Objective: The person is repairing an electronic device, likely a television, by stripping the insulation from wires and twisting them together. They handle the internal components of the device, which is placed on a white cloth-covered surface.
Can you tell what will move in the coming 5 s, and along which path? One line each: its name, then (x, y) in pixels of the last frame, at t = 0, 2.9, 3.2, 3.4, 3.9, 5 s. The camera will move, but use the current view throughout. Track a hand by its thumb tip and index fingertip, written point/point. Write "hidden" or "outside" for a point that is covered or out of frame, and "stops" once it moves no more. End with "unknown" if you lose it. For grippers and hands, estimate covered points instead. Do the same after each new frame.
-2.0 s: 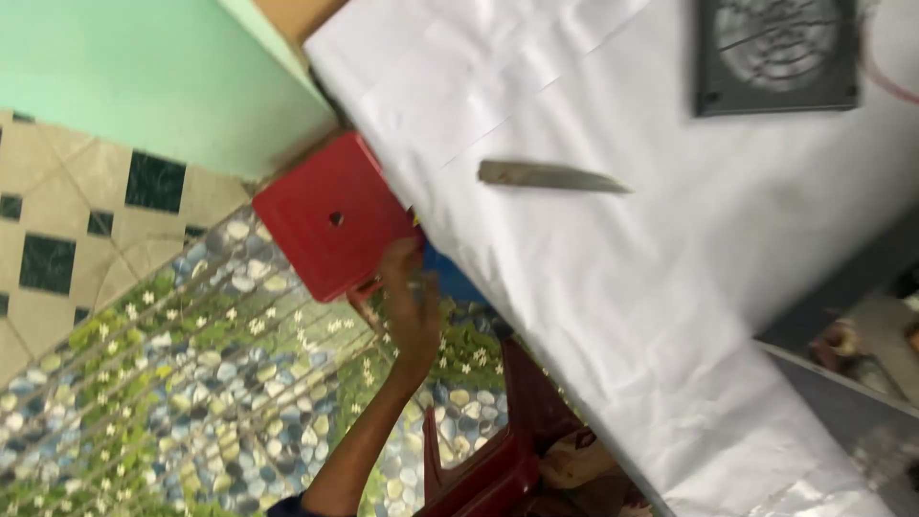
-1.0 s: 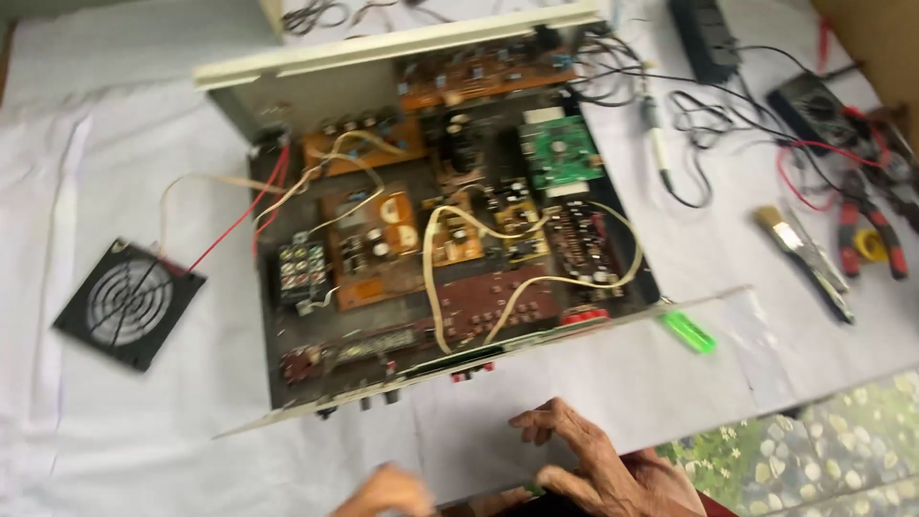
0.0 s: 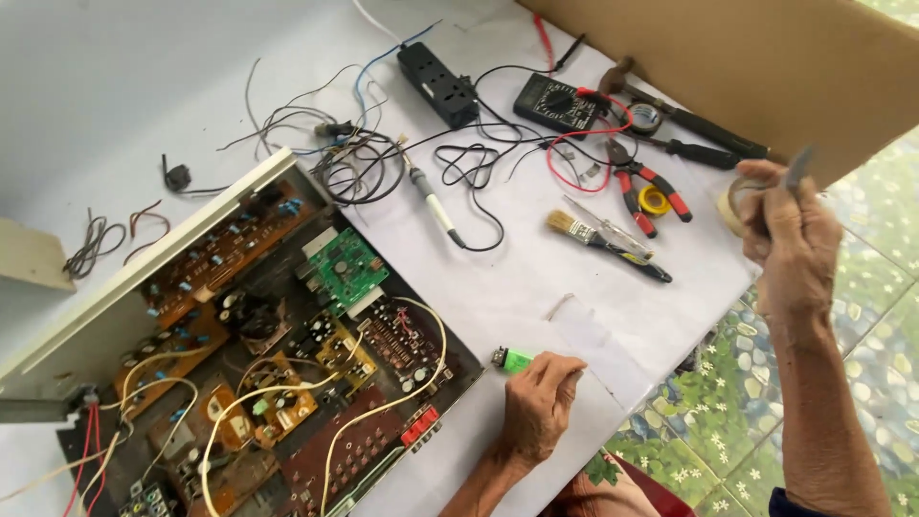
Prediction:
small metal knife: (791, 178) (276, 409) (303, 318) (334, 333) (473, 319) (434, 279)
cream insulated wire: (230, 409) (225, 451) (262, 382) (250, 426) (256, 358) (263, 360)
green lighter: (520, 363) (520, 363) (520, 363) (520, 363) (520, 363) (563, 240)
right hand: (772, 188)/(740, 177) (236, 369)/(227, 393) (273, 309)/(277, 316) (310, 334)/(306, 342) (392, 336)/(374, 319) (554, 253)/(560, 201)

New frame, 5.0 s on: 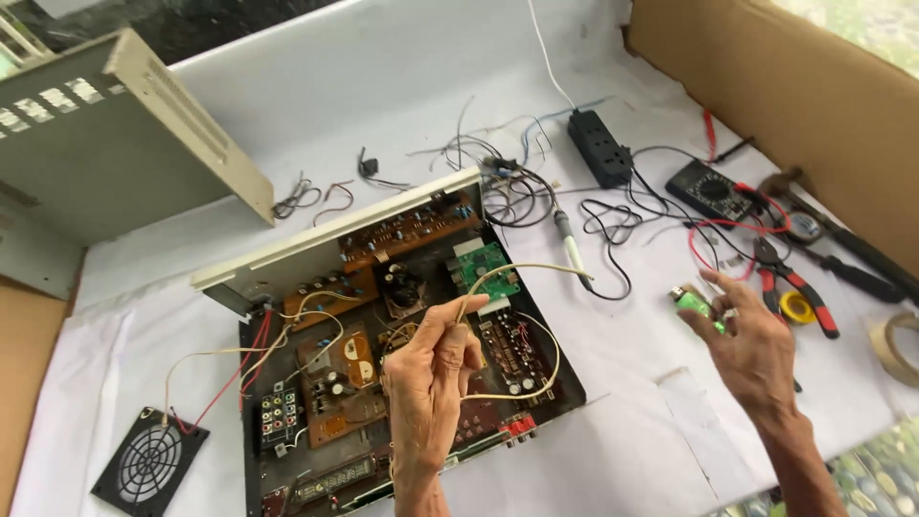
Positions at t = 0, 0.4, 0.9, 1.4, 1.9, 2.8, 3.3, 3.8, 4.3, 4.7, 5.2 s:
small metal knife: (583, 296) (580, 280) (572, 335) (519, 336) (506, 331) (492, 335) (495, 342) (496, 342) (489, 332) (487, 328) (475, 322)
cream insulated wire: (465, 302) (468, 295) (465, 311) (473, 331) (465, 332) (458, 338) (465, 350) (472, 347) (463, 330) (465, 327) (451, 319)
left hand: (462, 329)/(478, 295) (463, 329)/(484, 302) (466, 346)/(451, 297) (471, 347)/(465, 310) (471, 336)/(475, 320) (466, 335)/(471, 324) (471, 345)/(477, 344) (478, 343)/(481, 336) (459, 337)/(467, 318) (465, 334)/(469, 314) (458, 320)/(461, 320)
right hand: (686, 316)/(705, 271) (586, 298)/(559, 252) (530, 338)/(501, 305) (514, 351)/(487, 320) (515, 346)/(489, 316) (500, 348)/(483, 318) (502, 357)/(492, 328) (505, 356)/(497, 329) (496, 347)/(483, 315) (493, 343)/(488, 314) (483, 335)/(470, 307)

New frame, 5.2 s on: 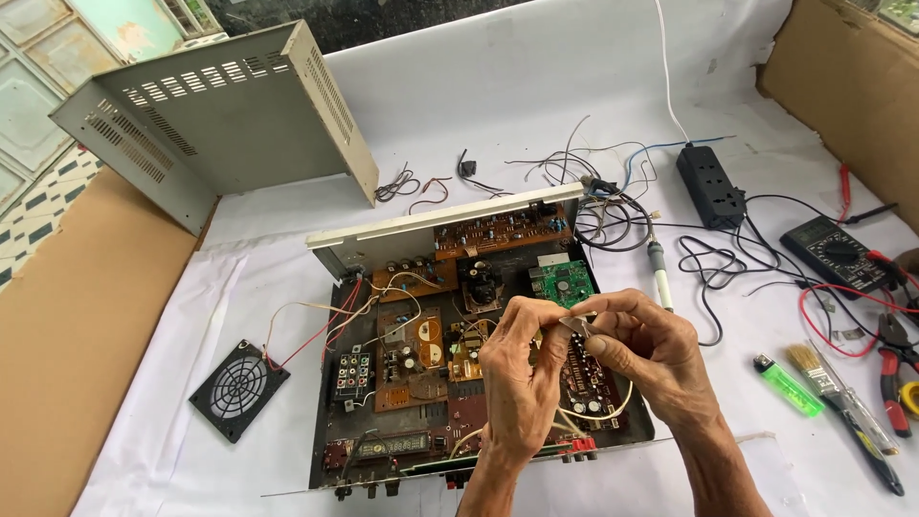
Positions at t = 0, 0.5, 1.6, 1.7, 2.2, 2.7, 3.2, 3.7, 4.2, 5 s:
small metal knife: (582, 327) (588, 331) (587, 337) (587, 342) (595, 366) (591, 344) (587, 333) (585, 331) (585, 330) (595, 326)
cream insulated wire: (560, 319) (570, 323) (565, 330) (566, 334) (572, 357) (575, 335) (562, 326) (559, 326) (570, 321) (579, 319)
left hand: (569, 321)/(571, 322) (570, 329)/(571, 336) (568, 331)/(574, 320) (565, 331)/(574, 323) (572, 351)/(583, 353) (574, 340)/(590, 336) (570, 331)/(571, 315) (564, 330)/(565, 328) (577, 336)/(574, 353) (585, 326)/(583, 326)
right hand: (589, 341)/(578, 312) (593, 346)/(584, 319) (596, 354)/(584, 320) (599, 356)/(587, 324) (605, 380)/(596, 348) (593, 352)/(594, 329) (593, 343)/(584, 317) (590, 341)/(578, 312) (592, 342)/(588, 319) (600, 341)/(597, 316)

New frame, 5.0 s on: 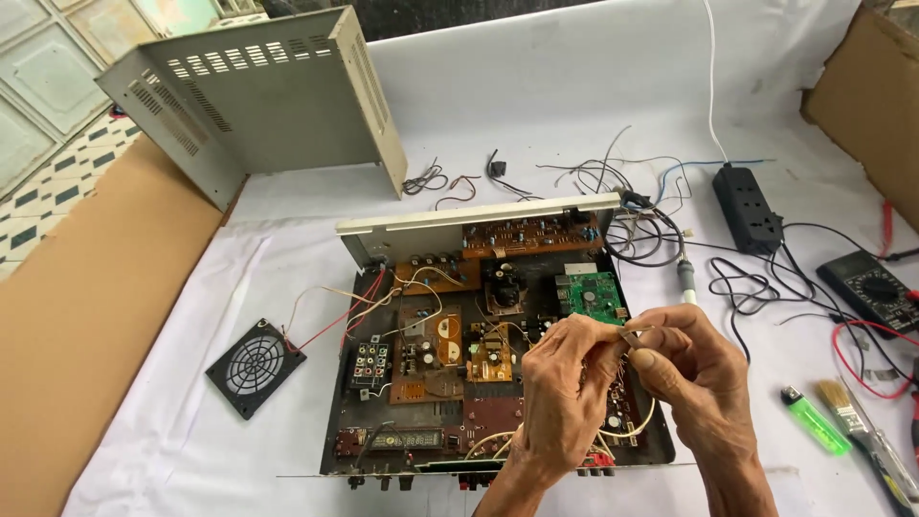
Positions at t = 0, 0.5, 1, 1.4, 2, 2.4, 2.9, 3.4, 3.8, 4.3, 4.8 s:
small metal knife: (632, 340) (628, 347) (631, 344) (636, 345) (642, 351) (650, 355) (634, 351) (626, 352) (618, 349) (623, 347) (613, 345)
cream insulated wire: (617, 332) (613, 340) (618, 336) (625, 337) (633, 342) (644, 345) (621, 336) (613, 338) (602, 335) (613, 335) (598, 337)
left hand: (625, 340)/(623, 340) (612, 344)/(612, 344) (618, 344)/(613, 364) (627, 348)/(625, 360) (640, 356)/(637, 357) (643, 357)/(642, 353) (622, 347)/(617, 349) (607, 343)/(611, 340) (596, 342)/(601, 353) (609, 346)/(611, 357) (602, 338)/(605, 337)
right hand: (636, 357)/(635, 330) (631, 363)/(625, 334) (636, 358)/(635, 337) (636, 358)/(641, 341) (646, 357)/(649, 347) (662, 354)/(655, 351) (652, 367)/(626, 319) (631, 365)/(620, 329) (622, 365)/(617, 334) (628, 362)/(633, 340) (618, 362)/(619, 335)

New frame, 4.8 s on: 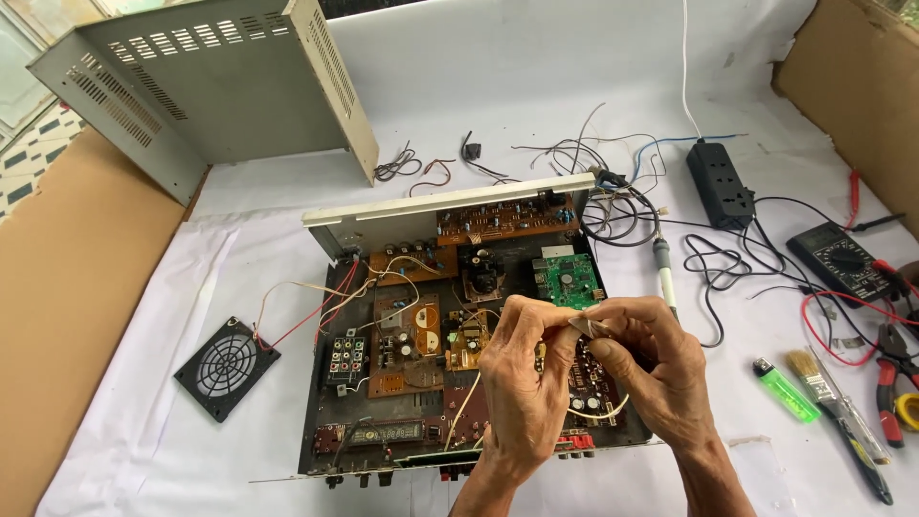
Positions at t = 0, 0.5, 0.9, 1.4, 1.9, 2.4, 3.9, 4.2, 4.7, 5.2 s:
small metal knife: (589, 327) (637, 325) (632, 311) (582, 339) (577, 343) (572, 342) (610, 349) (606, 342) (597, 337) (590, 336)
cream insulated wire: (573, 320) (595, 321) (603, 318) (567, 328) (552, 336) (549, 331) (596, 339) (594, 328) (580, 330) (575, 326)
left hand: (576, 322)/(579, 320) (589, 328)/(586, 316) (588, 330)/(586, 318) (579, 334)/(584, 331) (569, 339)/(569, 337) (558, 337)/(557, 331) (597, 347)/(596, 353) (593, 342)/(594, 347) (582, 332)/(584, 338) (574, 334)/(579, 336)
right hand: (594, 345)/(595, 317) (626, 341)/(630, 304) (630, 334)/(631, 304) (590, 351)/(593, 323) (585, 354)/(584, 326) (575, 352)/(578, 321) (624, 355)/(599, 334) (625, 347)/(600, 327) (604, 351)/(595, 318) (599, 350)/(591, 320)

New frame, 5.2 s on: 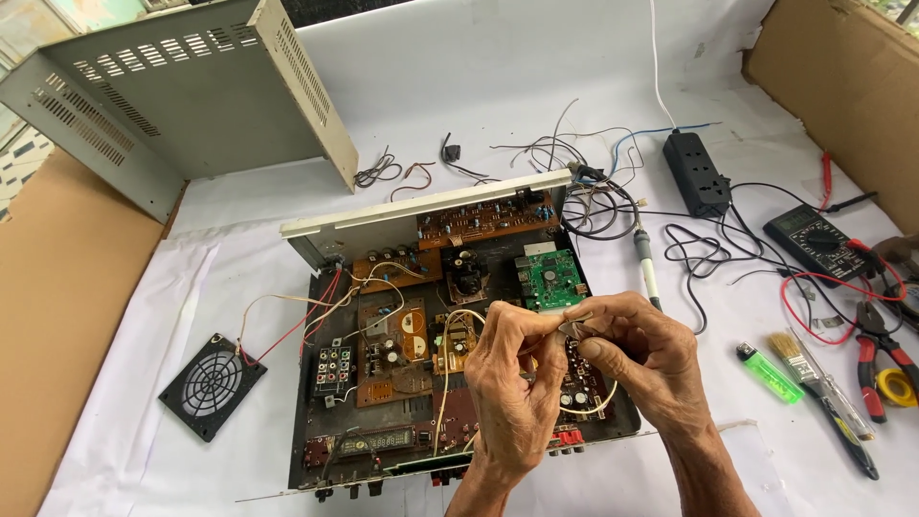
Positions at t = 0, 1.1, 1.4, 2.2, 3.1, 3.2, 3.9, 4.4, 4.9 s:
left hand: (556, 331)/(561, 333) (573, 331)/(565, 333) (551, 329)/(549, 323) (556, 328)/(566, 315) (567, 329)/(572, 321) (562, 329)/(568, 319) (561, 335)/(560, 346) (563, 325)/(562, 324) (569, 331)/(562, 336)

